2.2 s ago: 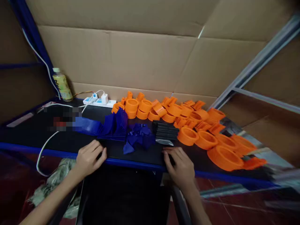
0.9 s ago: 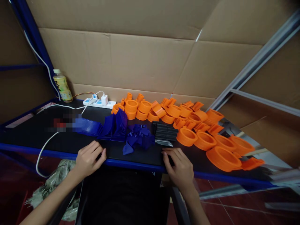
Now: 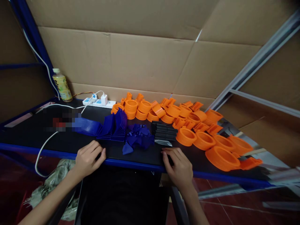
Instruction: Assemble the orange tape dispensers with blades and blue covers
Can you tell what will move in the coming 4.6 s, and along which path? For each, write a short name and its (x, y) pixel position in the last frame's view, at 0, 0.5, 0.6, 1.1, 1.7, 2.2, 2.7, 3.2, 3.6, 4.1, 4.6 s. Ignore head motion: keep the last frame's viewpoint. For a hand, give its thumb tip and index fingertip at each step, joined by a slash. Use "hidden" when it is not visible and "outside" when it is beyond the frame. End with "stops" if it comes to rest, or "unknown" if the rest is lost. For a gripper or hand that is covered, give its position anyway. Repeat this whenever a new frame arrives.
orange tape dispenser body: (227, 159) (227, 159) (227, 159) (227, 159) (219, 154) (206, 159) (123, 193) (116, 193) (116, 194) (125, 196) (125, 197)
serrated metal blade: hidden hidden hidden hidden hidden hidden hidden hidden (162, 140) (130, 162) (126, 161)
left hand: (104, 149)/(101, 155) (103, 149)/(101, 155) (103, 149)/(101, 155) (103, 149)/(101, 155) (104, 149)/(102, 156) (107, 165)/(113, 167) (122, 165)/(129, 157) (119, 166)/(125, 155) (119, 165)/(123, 158) (126, 174)/(128, 157) (126, 174)/(130, 161)
right hand: (164, 153)/(162, 155) (164, 153)/(162, 154) (164, 153)/(162, 154) (164, 153)/(163, 155) (208, 149)/(225, 143) (197, 183)/(202, 171) (172, 162)/(166, 157) (168, 143)/(166, 141) (167, 141)/(167, 142) (138, 162)/(135, 163) (134, 163)/(129, 163)

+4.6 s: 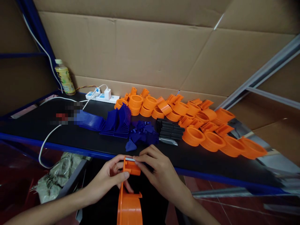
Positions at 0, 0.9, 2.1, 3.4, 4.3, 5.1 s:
orange tape dispenser body: (128, 198) (124, 198) (129, 195) (105, 191) (97, 198) (112, 196)
serrated metal blade: (130, 159) (131, 158) (128, 154) (112, 147) (114, 150) (116, 153)
black plastic roller: hidden hidden (139, 161) (112, 152) (115, 154) (117, 158)
small blue side cap: (130, 146) (130, 146) (130, 146) (129, 147) (128, 156) (126, 157)
left hand: (129, 173)/(133, 159) (126, 167)/(131, 160) (126, 165)/(129, 155) (112, 151)/(117, 149) (113, 152)/(119, 157) (118, 157)/(120, 154)
right hand: (138, 161)/(133, 161) (169, 128)/(166, 124) (150, 162)/(143, 159) (137, 149)/(133, 148) (130, 165)/(127, 146) (126, 161)/(125, 153)

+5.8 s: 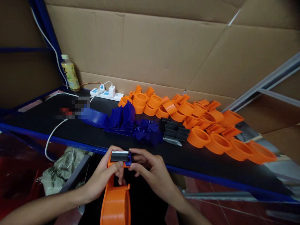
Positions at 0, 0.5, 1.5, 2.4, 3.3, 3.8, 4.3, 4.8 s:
orange tape dispenser body: (115, 195) (112, 196) (141, 196) (117, 181) (115, 183) (131, 182) (132, 191) (132, 191)
serrated metal blade: (120, 152) (119, 151) (125, 150) hidden hidden hidden (105, 151) (102, 155)
black plastic roller: (120, 157) (119, 157) (127, 156) hidden hidden hidden hidden hidden
small blue side cap: (129, 159) (128, 161) (138, 157) hidden (104, 148) (107, 156) (106, 163) (104, 170)
curved blue cover: hidden hidden hidden (128, 109) (130, 101) (129, 154) (134, 165) (136, 166)
left hand: (124, 161)/(122, 154) (124, 160)/(123, 155) (120, 167)/(130, 149) (90, 145)/(111, 134) (105, 140)/(121, 136) (114, 158)/(114, 146) (115, 165)/(114, 149) (114, 170)/(112, 146)
right hand: (130, 163)/(128, 149) (128, 171)/(128, 151) (148, 164)/(139, 151) (132, 164)/(121, 168) (137, 98)/(137, 88) (138, 165)/(131, 158) (129, 178)/(125, 157) (129, 180)/(128, 155)

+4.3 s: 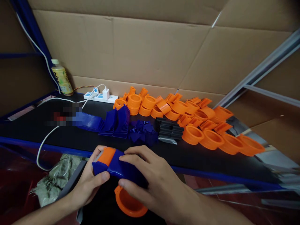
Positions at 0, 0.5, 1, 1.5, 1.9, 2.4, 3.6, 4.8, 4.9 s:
orange tape dispenser body: (127, 195) (127, 195) (115, 187) (116, 190) (114, 191) (161, 193) (219, 158) (222, 157) (222, 157)
serrated metal blade: (98, 156) (96, 161) (101, 176) (103, 181) (104, 186) hidden hidden hidden hidden
small blue side cap: (99, 169) (98, 176) (105, 199) (106, 205) (108, 211) (128, 181) (199, 147) stops
curved blue cover: (126, 169) (128, 169) (132, 187) (134, 196) (135, 198) (149, 173) (213, 144) stops
left hand: (109, 170)/(109, 153) (108, 175)/(106, 150) (112, 207)/(114, 159) (112, 221)/(117, 165) (118, 224)/(119, 166) (126, 192)/(127, 158) (133, 184)/(138, 186) stops
right hand: (122, 182)/(119, 160) (123, 184)/(121, 158) (126, 178)/(128, 167) (131, 181)/(130, 172) (131, 177)/(132, 173) (170, 180)/(157, 171) (217, 148)/(211, 140) (221, 101)/(225, 108) (221, 103)/(227, 110)

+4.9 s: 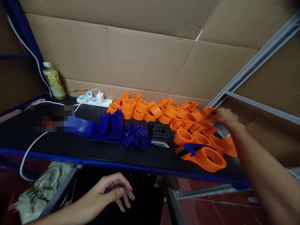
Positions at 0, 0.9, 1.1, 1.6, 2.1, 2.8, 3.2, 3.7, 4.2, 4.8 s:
orange tape dispenser body: (208, 114) (109, 193) (101, 198) (101, 200) (104, 201) (105, 202) (114, 204) (118, 204) (111, 202) (112, 203)
serrated metal blade: hidden hidden hidden hidden hidden (156, 142) (126, 161) (117, 162) (118, 158) (119, 159)
left hand: (127, 188)/(132, 190) (102, 159)/(115, 152) (104, 157)/(119, 161) (111, 161)/(122, 165) (113, 161)/(123, 164) (114, 162)/(124, 165) (119, 169)/(128, 165) (120, 172)/(126, 164) (116, 166)/(123, 164) (117, 167)/(123, 165)
right hand: (207, 108)/(212, 114) (128, 184)/(124, 185) (149, 144)/(146, 139) (163, 143)/(161, 145) (163, 141)/(162, 143) (159, 142)/(160, 142) (130, 159)/(128, 163) (124, 158)/(121, 152) (151, 130)/(149, 126) (159, 125)/(154, 122)

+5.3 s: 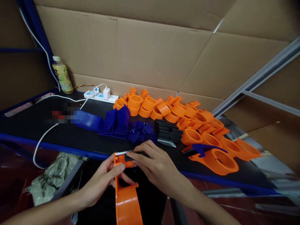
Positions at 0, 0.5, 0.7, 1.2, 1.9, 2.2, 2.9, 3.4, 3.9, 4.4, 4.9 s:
orange tape dispenser body: (127, 196) (124, 195) (121, 196) (108, 199) (106, 197) (106, 196) (114, 193) (109, 194) (105, 198) (107, 197) (108, 199)
serrated metal blade: (121, 153) (121, 153) (121, 153) (118, 153) (117, 151) (117, 151) (114, 147) (114, 148) (116, 151) stops
black plastic roller: (130, 157) (121, 159) (119, 158) (118, 158) (117, 156) (117, 156) (115, 152) (115, 153) (116, 155) stops
small blue side cap: hidden hidden hidden hidden hidden (132, 140) (133, 143) (125, 158) (126, 160) (127, 156) (124, 158)
left hand: (125, 162)/(129, 156) (125, 163)/(128, 158) (121, 158)/(126, 158) (117, 155)/(128, 169) (116, 154)/(128, 169) (116, 154)/(126, 163) (115, 151)/(124, 153) (115, 151)/(124, 160) (117, 155)/(123, 170) (117, 154)/(121, 165) (119, 159)/(119, 158)
right hand: (138, 160)/(127, 155) (134, 166)/(124, 159) (135, 172)/(123, 166) (171, 140)/(169, 138) (141, 141)/(143, 138) (140, 143)/(130, 136) (139, 142)/(134, 138) (128, 164)/(122, 150) (128, 168)/(123, 152) (131, 162)/(127, 150) (128, 165)/(125, 155)

